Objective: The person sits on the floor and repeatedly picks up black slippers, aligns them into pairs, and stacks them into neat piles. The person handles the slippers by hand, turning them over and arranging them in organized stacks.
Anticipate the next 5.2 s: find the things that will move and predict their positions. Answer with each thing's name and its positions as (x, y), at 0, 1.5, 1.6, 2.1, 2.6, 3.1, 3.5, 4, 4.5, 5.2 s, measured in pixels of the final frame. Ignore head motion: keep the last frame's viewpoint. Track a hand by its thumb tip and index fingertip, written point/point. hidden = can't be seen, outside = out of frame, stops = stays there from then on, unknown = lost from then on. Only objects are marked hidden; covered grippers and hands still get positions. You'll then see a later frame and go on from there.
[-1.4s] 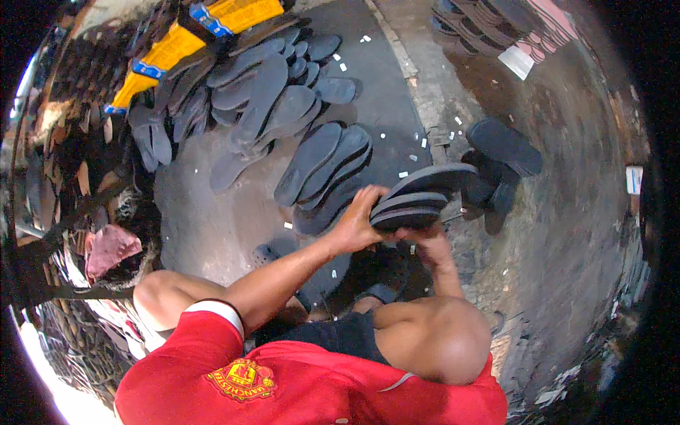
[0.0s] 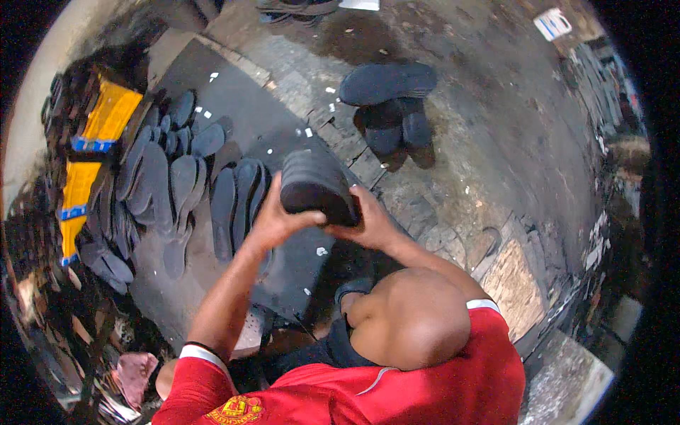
stack of black slipper soles: (317, 189) (395, 114) stops
bunch of black slipper soles: (258, 207) (258, 207) (258, 207) (258, 207) (297, 179) (279, 233) (297, 206) (299, 169) (299, 166) (421, 91)
bunch of black slipper soles: (223, 210) (223, 210) (223, 210) (216, 172) (248, 181) (237, 190) (249, 187) (242, 192) (251, 192) (250, 190)
left hand: (323, 216)/(297, 178) (269, 153)/(241, 148) (240, 220)/(210, 219) (236, 195)/(205, 201) (272, 208)/(239, 197) (248, 227)/(224, 198) (253, 219)/(233, 209) (257, 201)/(240, 194) (252, 225)/(235, 215) (252, 221)/(235, 216)
right hand: (325, 240)/(335, 197) (450, 91)/(448, 90) (363, 154)/(360, 151) (307, 195)/(304, 170) (341, 179)/(331, 147) (313, 228)/(289, 199) (332, 212)/(332, 191) (313, 188)/(328, 164) (317, 175)/(331, 159) (427, 86)/(447, 88)

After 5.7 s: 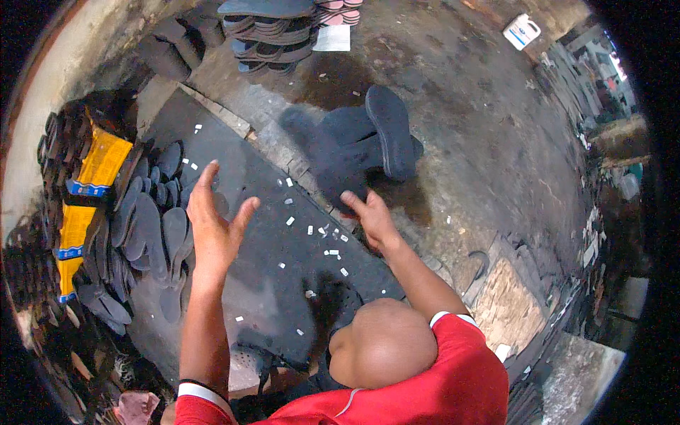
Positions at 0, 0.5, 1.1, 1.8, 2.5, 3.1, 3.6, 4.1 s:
bunch of black slipper soles: (319, 154) (344, 139) (343, 134) (364, 138) stops
stack of black slipper soles: hidden hidden hidden (194, 224) (248, 230) (199, 172) (161, 271) (250, 204)
left hand: (251, 203)/(213, 164) (312, 211)/(286, 186) (346, 154)/(333, 140) (222, 263)/(186, 241) (253, 279)/(239, 245) (226, 274)/(200, 250) (190, 306)/(169, 280) (144, 233)/(123, 202)
right hand: (343, 196)/(343, 191) (363, 188)/(369, 192) (387, 134)/(396, 128) (286, 216)/(286, 191) (258, 246)/(282, 225) (215, 184)/(221, 170) (184, 273)/(185, 259) (269, 221)/(279, 199)

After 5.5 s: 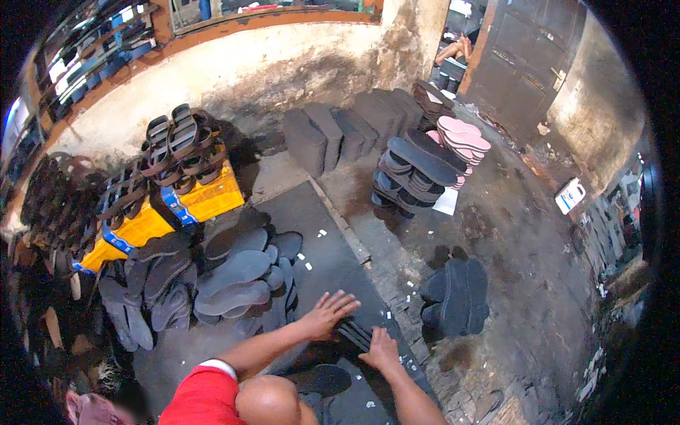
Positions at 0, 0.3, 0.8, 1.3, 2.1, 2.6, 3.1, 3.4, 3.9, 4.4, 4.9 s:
stack of black slipper soles: (356, 335) (363, 341) (362, 336) (361, 333) (354, 327) (340, 324) (422, 266) (513, 235) (473, 272) (472, 278) (472, 278)
stack of black slipper soles: (319, 380) (319, 380) (319, 380) (319, 380) (319, 380) (319, 380) (319, 380) (319, 380) (319, 380) (319, 380) (316, 358)
left hand: (339, 333)/(355, 306) (349, 343)/(364, 326) (353, 344)/(368, 319) (344, 337)/(356, 315) (345, 335)/(357, 316) (322, 331)/(321, 310) (390, 294)/(367, 254) (504, 238)/(475, 211) (464, 271)/(437, 262) (311, 345)/(311, 318) (307, 376)/(292, 343)
right hand: (362, 352)/(378, 328) (356, 352)/(374, 331) (340, 348)/(359, 324) (353, 347)/(375, 331) (333, 342)/(342, 325) (350, 345)/(362, 320) (463, 291)/(466, 244) (556, 232)/(542, 223) (503, 265)/(495, 267) (520, 244)/(516, 239) (330, 391)/(342, 379)

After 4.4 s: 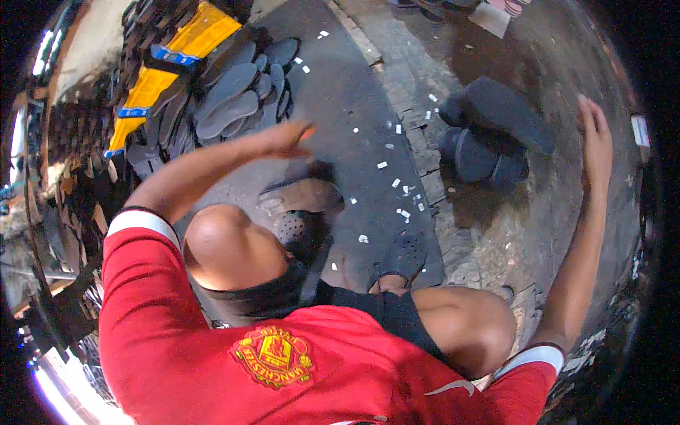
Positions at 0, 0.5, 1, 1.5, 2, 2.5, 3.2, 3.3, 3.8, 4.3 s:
stack of black slipper soles: (301, 191) (310, 175) (334, 129) (331, 121) (330, 162) (332, 166) (354, 130) (376, 140) (499, 152) (509, 156)
left hand: (309, 159)/(314, 129) (305, 196)/(294, 158) (232, 101)/(222, 85) (317, 154)/(312, 125) (314, 177)/(326, 145) (313, 178)/(327, 146) (370, 135)/(372, 98) (388, 155)/(397, 107) (468, 90)/(464, 92) (393, 58)/(382, 38)
right hand: (583, 101)/(579, 94) (311, 214)/(336, 202) (331, 157)/(348, 142) (320, 163)/(352, 136) (334, 178)/(348, 154) (328, 177)/(349, 151) (383, 122)/(414, 110) (422, 127)/(431, 108) (541, 172)/(531, 173) (592, 219)/(583, 214)

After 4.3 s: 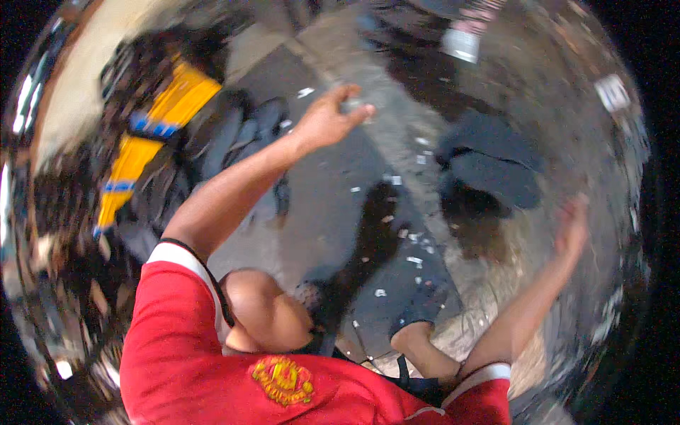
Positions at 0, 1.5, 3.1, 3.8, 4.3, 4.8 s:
stack of black slipper soles: hidden (269, 206) (278, 216) (336, 212) (356, 181) (326, 212)
left hand: (370, 110)/(352, 90) (272, 262)/(239, 224) (244, 205)/(216, 179) (289, 244)/(252, 219) (307, 263)/(300, 216) (288, 240)/(247, 221)
right hand: (580, 198)/(571, 196) (271, 185)/(275, 169) (301, 243)/(315, 209) (332, 241)/(360, 229) (361, 206)/(379, 187) (324, 244)/(347, 228)

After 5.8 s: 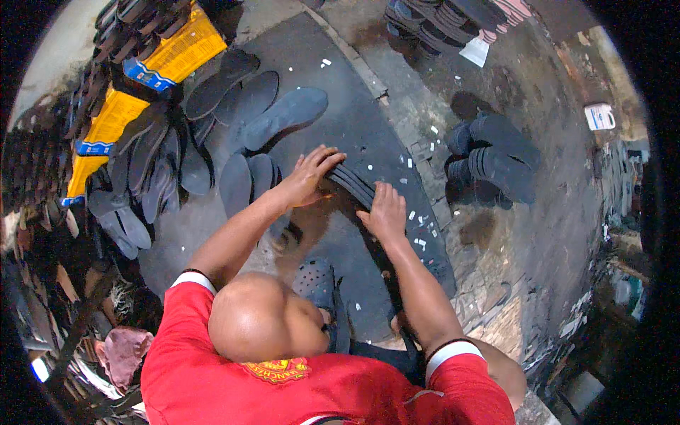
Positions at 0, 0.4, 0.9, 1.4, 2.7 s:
stack of black slipper soles: (352, 185) (356, 189) (367, 193) (485, 159) (533, 175)
blue-black slipper sole: (285, 118) (285, 118) (285, 118) (305, 107) (259, 179)
left hand: (327, 187)/(343, 149) (340, 199)/(357, 168) (343, 198)/(357, 165) (289, 130)/(279, 90) (245, 200)/(233, 195)
right hand: (363, 212)/(381, 182) (361, 213)/(379, 187) (361, 219)/(386, 195) (497, 161)/(496, 166) (256, 210)/(274, 207)

